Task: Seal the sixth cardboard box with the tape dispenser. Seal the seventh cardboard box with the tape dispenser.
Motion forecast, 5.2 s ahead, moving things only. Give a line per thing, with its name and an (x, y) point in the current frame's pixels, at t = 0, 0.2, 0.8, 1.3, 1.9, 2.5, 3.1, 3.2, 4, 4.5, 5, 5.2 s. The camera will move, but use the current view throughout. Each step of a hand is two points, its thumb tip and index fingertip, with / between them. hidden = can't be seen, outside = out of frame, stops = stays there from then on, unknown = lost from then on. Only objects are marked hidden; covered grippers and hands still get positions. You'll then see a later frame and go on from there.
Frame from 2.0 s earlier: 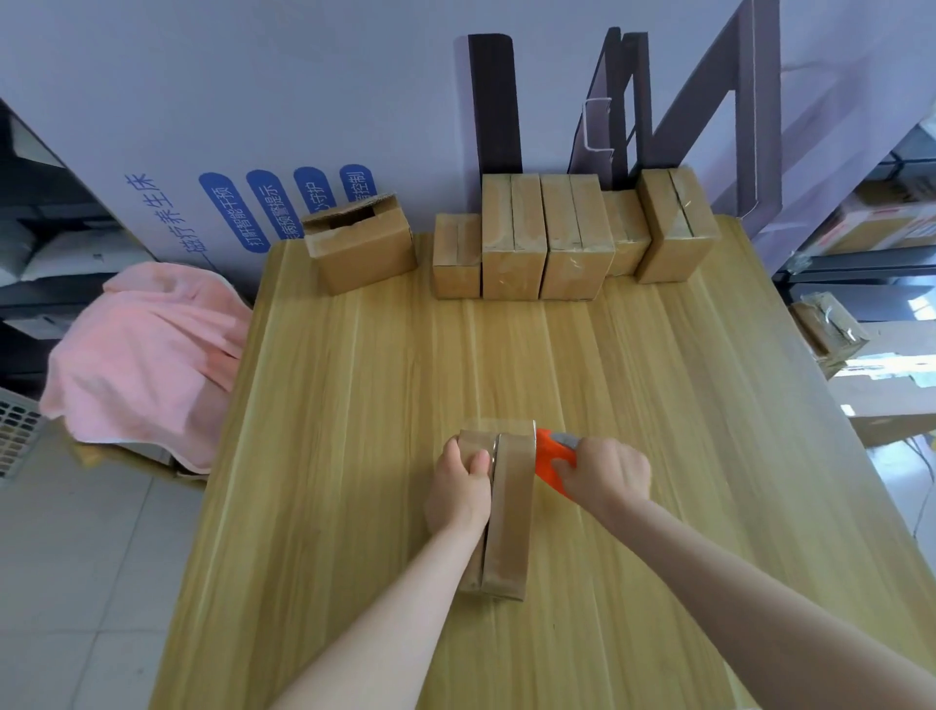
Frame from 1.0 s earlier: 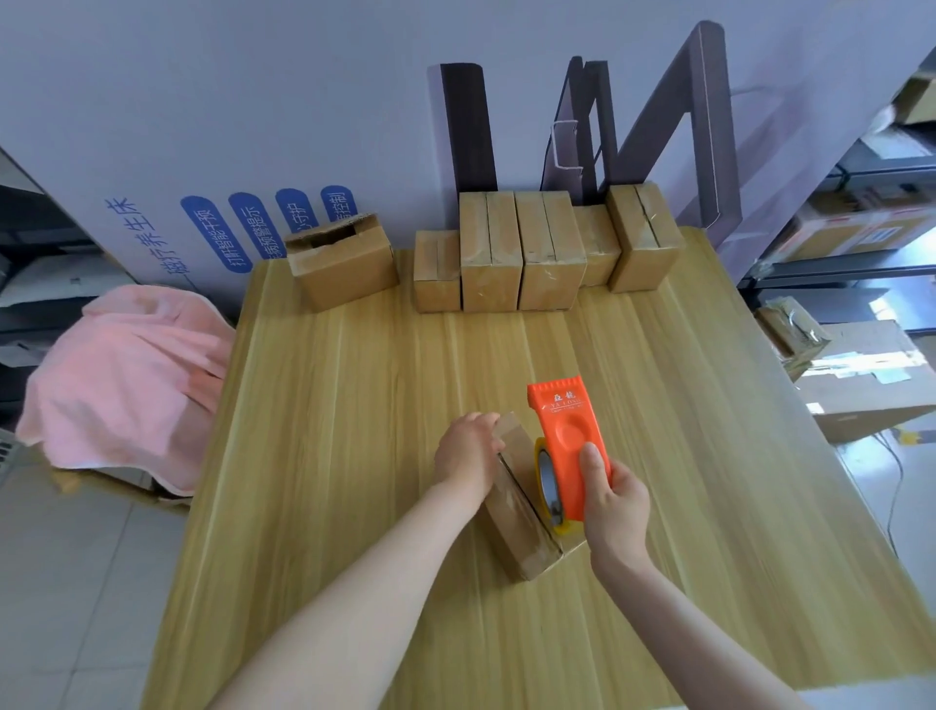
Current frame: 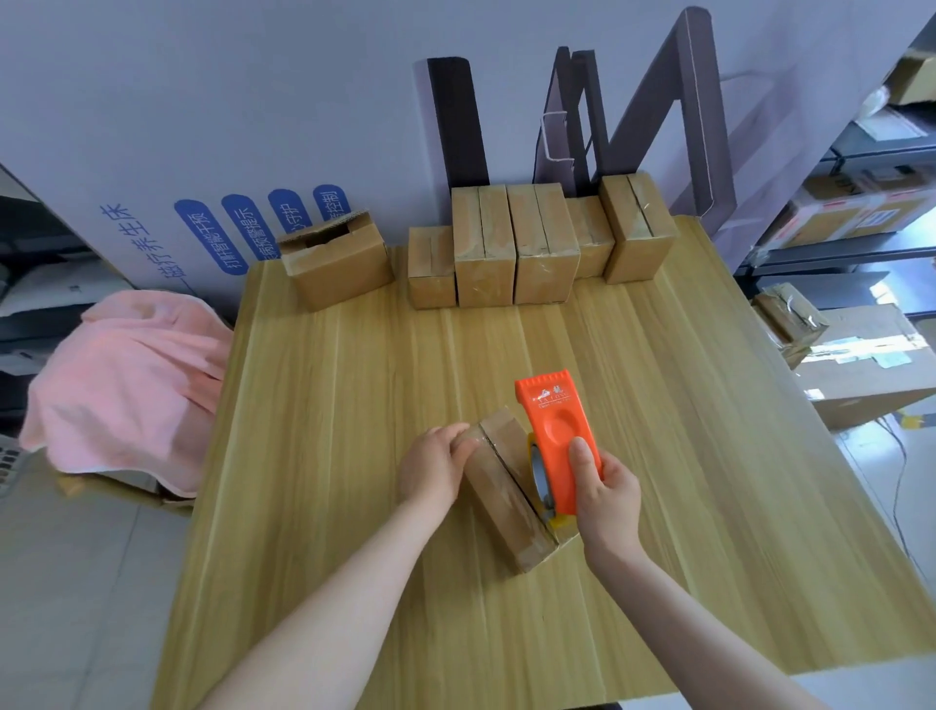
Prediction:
orange tape dispenser: (557, 439) (561, 441) (556, 444) (616, 372) (632, 336) (578, 331) (431, 241) (425, 244) (475, 271) (692, 371) (740, 443) (695, 441)
small brown cardboard box: (513, 490) (512, 493) (508, 491) (454, 408) (469, 338) (473, 303) (461, 302) stops
small cardboard box with scuffed flap: (336, 261) (336, 261) (336, 261) (336, 261) (336, 261) (336, 261) (341, 256) (343, 261) (325, 343) (464, 475) (542, 518) (516, 511)
left hand: (472, 434)/(464, 424) (462, 440)/(419, 431) (455, 443)/(457, 438) (460, 453)/(445, 468) (453, 367)/(430, 366) (428, 298)/(409, 300) (343, 212)/(330, 188) (350, 215)/(331, 195) (357, 352)/(310, 298) (518, 498)/(452, 422) (580, 550)/(562, 461) (551, 541)/(542, 456)
right hand: (578, 438)/(564, 468) (583, 436)/(571, 471) (577, 440)/(562, 470) (638, 365)/(632, 406) (652, 329)/(644, 361) (596, 323)/(584, 344) (446, 230)/(440, 267) (440, 236)/(431, 269) (495, 261)/(478, 288) (719, 356)/(708, 399) (768, 428)/(753, 468) (724, 428)/(709, 462)

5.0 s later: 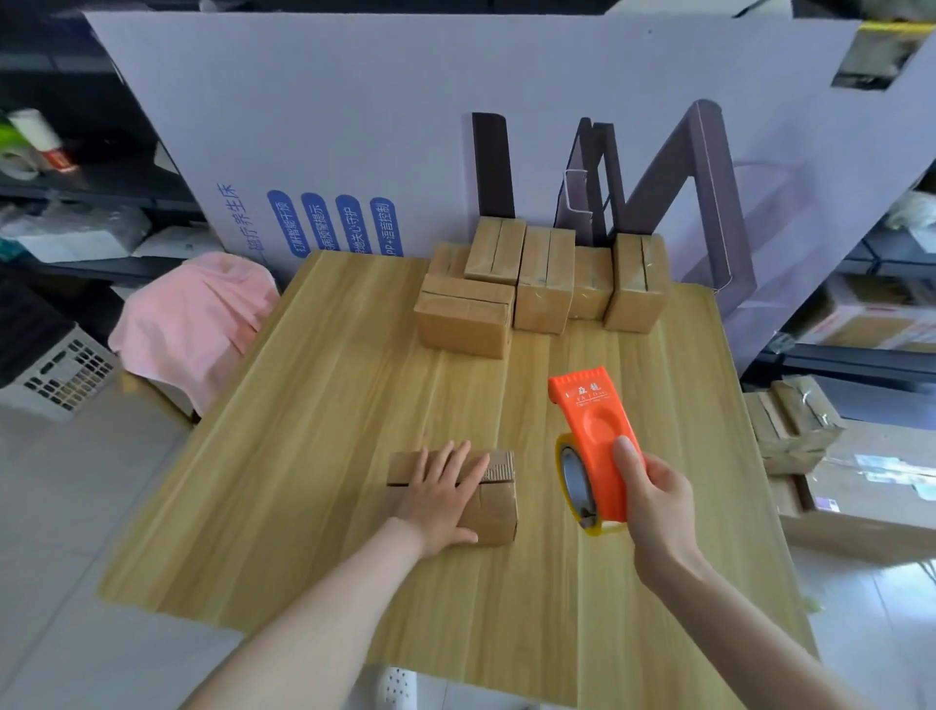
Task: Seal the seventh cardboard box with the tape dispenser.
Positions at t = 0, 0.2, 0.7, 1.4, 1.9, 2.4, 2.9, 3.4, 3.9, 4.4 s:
orange tape dispenser: (595, 447) (558, 435) (451, 387) (467, 331) (457, 323) (465, 352) (518, 457) (504, 469) stops
small cardboard box with scuffed flap: (455, 498) (435, 485) (412, 476) stops
left hand: (477, 534)/(483, 451) (455, 520)/(468, 443) (418, 389)/(427, 386) (404, 273)/(418, 280) (381, 235)/(404, 276) (360, 309)/(363, 298) (336, 424)/(328, 425) (343, 457)/(336, 458) (342, 453)/(342, 461) (436, 441)/(436, 439)
right hand: (620, 438)/(602, 470) (582, 429)/(564, 455) (461, 381)/(459, 412) (485, 323)/(478, 344) (479, 314)/(461, 326) (478, 343)/(483, 361) (515, 441)/(537, 460) (500, 450)/(521, 463) (500, 448)/(519, 466) (510, 457)/(520, 474)

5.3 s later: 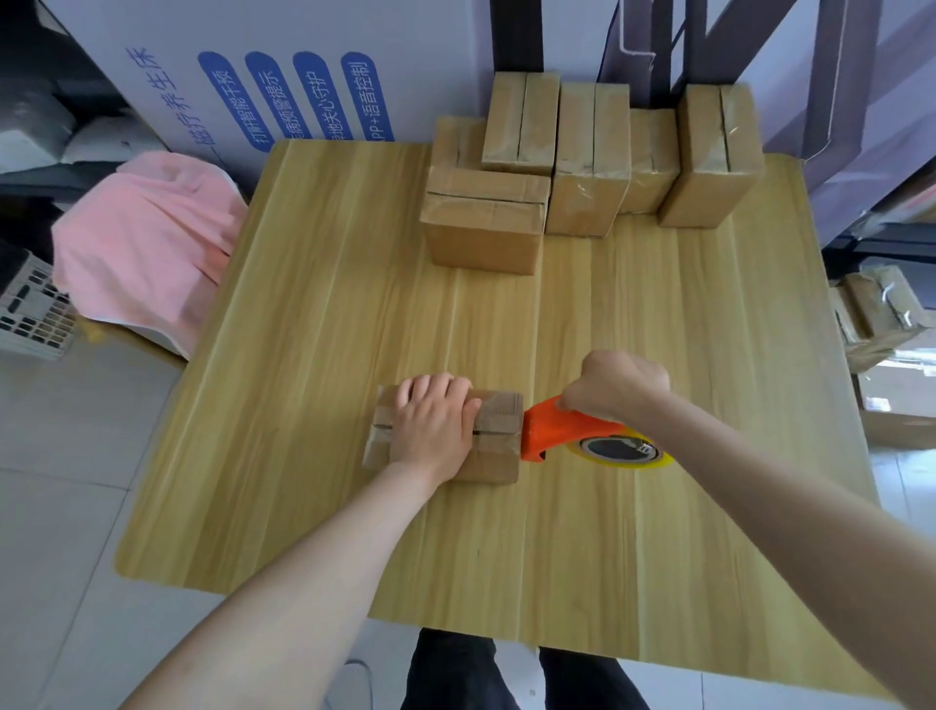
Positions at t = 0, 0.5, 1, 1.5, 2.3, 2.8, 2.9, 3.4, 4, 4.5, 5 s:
orange tape dispenser: (588, 429) (591, 404) (588, 355) (559, 350) (654, 466) (619, 451) (616, 453) (561, 439) (542, 428) (529, 422) (582, 409)
small cardboard box with scuffed flap: (449, 435) (447, 435) (447, 473) (447, 473) (447, 473) (447, 473) (447, 473) (447, 473) (454, 475) (454, 475) (504, 467)
left hand: (469, 393)/(464, 397) (433, 411)/(422, 406) (461, 259)/(497, 290) (468, 270)/(457, 275) (411, 363)/(402, 365) (422, 369)/(413, 373) (423, 375)/(414, 378) (425, 384)/(419, 390) (435, 396)/(427, 384) (433, 395)/(430, 384) (440, 418)/(445, 420)
right hand: (574, 394)/(590, 400) (610, 403)/(607, 414) (616, 361)/(609, 355) (596, 361)/(577, 337) (675, 457)/(676, 462) (629, 432)/(650, 460) (626, 435)/(645, 460) (575, 431)/(599, 452) (559, 418)/(586, 442) (537, 410)/(548, 427) (603, 396)/(612, 452)

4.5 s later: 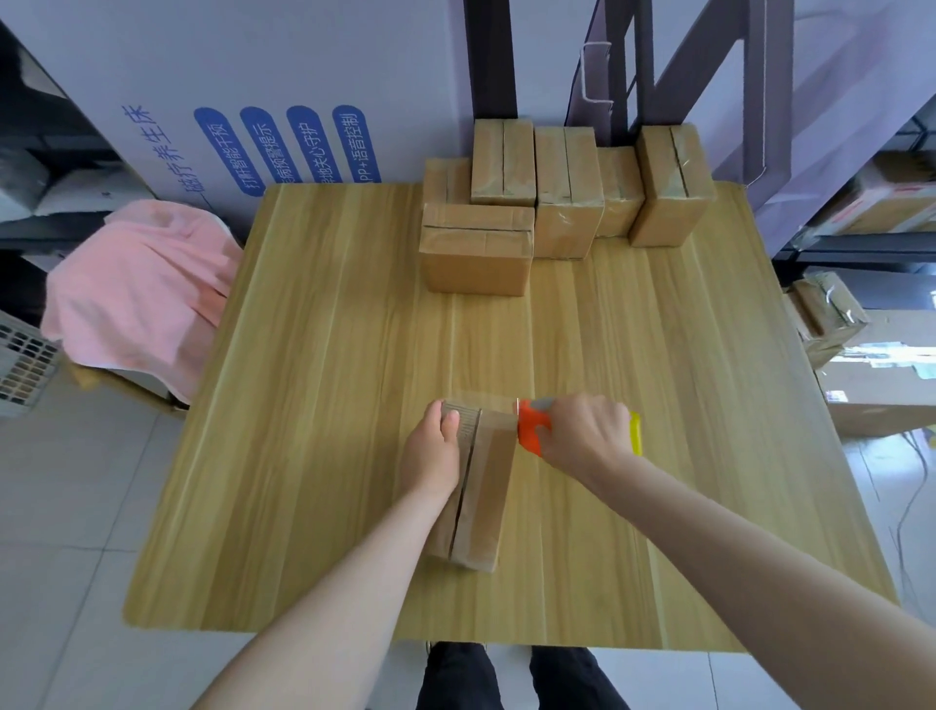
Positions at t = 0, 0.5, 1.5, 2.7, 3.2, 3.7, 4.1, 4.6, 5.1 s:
orange tape dispenser: (541, 426) (592, 407) (574, 424) (577, 420) (624, 390) (619, 400) (591, 362) (557, 350) (561, 365)
small cardboard box with scuffed flap: (472, 485) (521, 471) (529, 481) (522, 470) (537, 462) (485, 436) (452, 457) stops
left hand: (446, 410)/(441, 401) (456, 430)/(460, 433) (506, 423)/(496, 389) (485, 419)/(465, 420) (487, 450)/(452, 454) (489, 423)/(442, 408) (469, 262)/(499, 298) (475, 285)/(495, 279) (468, 300)/(471, 302)
right hand: (548, 415)/(558, 429) (611, 392)/(623, 442) (604, 412)/(588, 457) (606, 407)/(594, 452) (655, 385)/(635, 423) (648, 395)/(637, 424) (624, 364)/(604, 372) (597, 347)/(570, 361) (596, 360)/(572, 369)

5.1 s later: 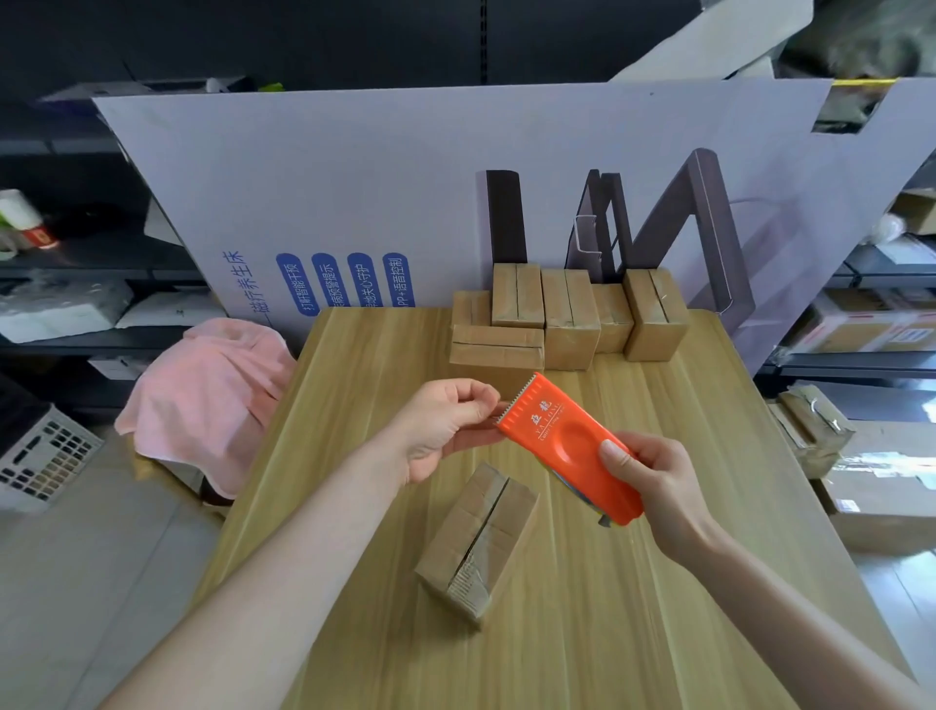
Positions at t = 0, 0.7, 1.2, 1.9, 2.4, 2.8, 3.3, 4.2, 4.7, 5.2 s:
orange tape dispenser: (572, 448) (563, 457) (614, 498) (601, 522) (582, 528) (586, 532) (565, 515) (586, 505) (567, 486) (580, 485)
small cardboard box with scuffed flap: (477, 543) (477, 543) (477, 543) (477, 543) (482, 538) (483, 541) (484, 540) (498, 540) (539, 533) (549, 539)
left hand: (503, 398)/(504, 400) (495, 393)/(504, 405) (446, 404)/(444, 401) (475, 453)/(477, 456) (469, 457)/(453, 452) (486, 470)/(464, 482) (484, 470)/(464, 481) (473, 472)/(458, 479) (491, 501)/(465, 495) (506, 503)/(514, 468)
right hand: (597, 442)/(580, 452) (590, 452)/(570, 455) (629, 497)/(626, 493) (609, 510)/(616, 525) (596, 521)/(595, 528) (605, 529)/(597, 531) (585, 508)/(602, 520) (598, 492)/(612, 523) (585, 474)/(580, 511) (602, 468)/(595, 504)

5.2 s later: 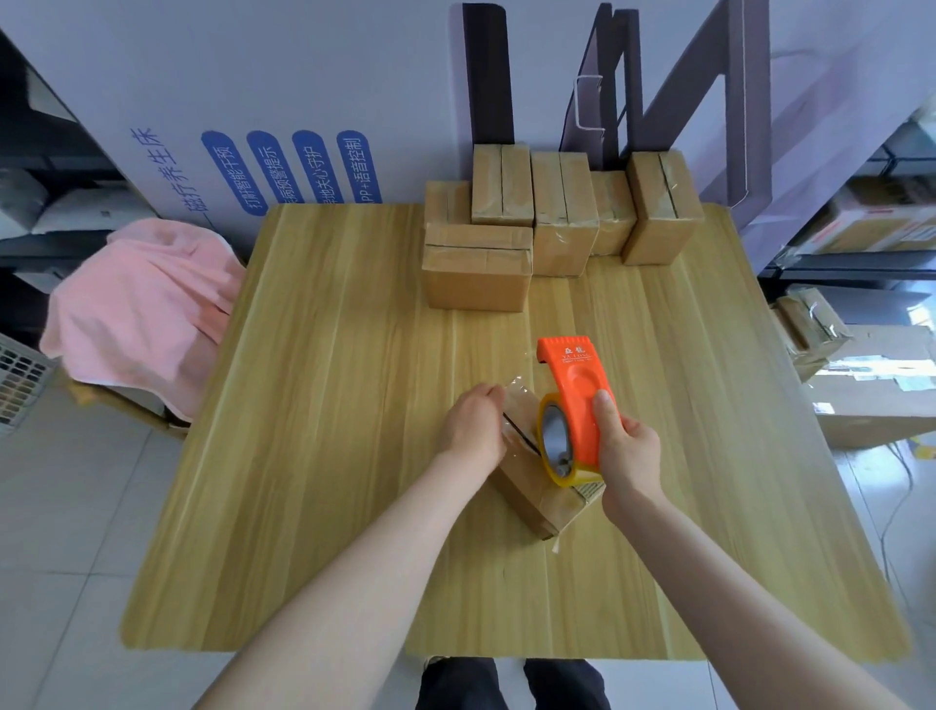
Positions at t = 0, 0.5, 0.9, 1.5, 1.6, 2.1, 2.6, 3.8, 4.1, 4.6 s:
orange tape dispenser: (572, 408) (576, 408) (574, 408) (643, 360) (676, 355) (705, 384) (716, 388) (680, 394) (692, 364) (775, 338)
small cardboard box with scuffed flap: (535, 463) (531, 459) (528, 461) (530, 433) (535, 431) (528, 428) (528, 432) (506, 432) (561, 394) (595, 279)
left hand: (488, 425)/(497, 387) (488, 426)/(509, 395) (486, 417)/(457, 364) (469, 441)/(450, 442) (481, 434)/(461, 410) (604, 457)/(603, 457) (598, 457)/(610, 424) (489, 429)/(440, 433) (567, 399)/(542, 407) (620, 280)/(594, 294)
right hand: (599, 389)/(587, 428) (608, 390)/(592, 427) (601, 388)/(592, 428) (675, 348)/(663, 388) (708, 343)/(693, 382) (737, 372)/(708, 407) (746, 376)/(726, 409) (708, 377)/(694, 414) (720, 350)/(704, 387) (814, 329)/(782, 362)

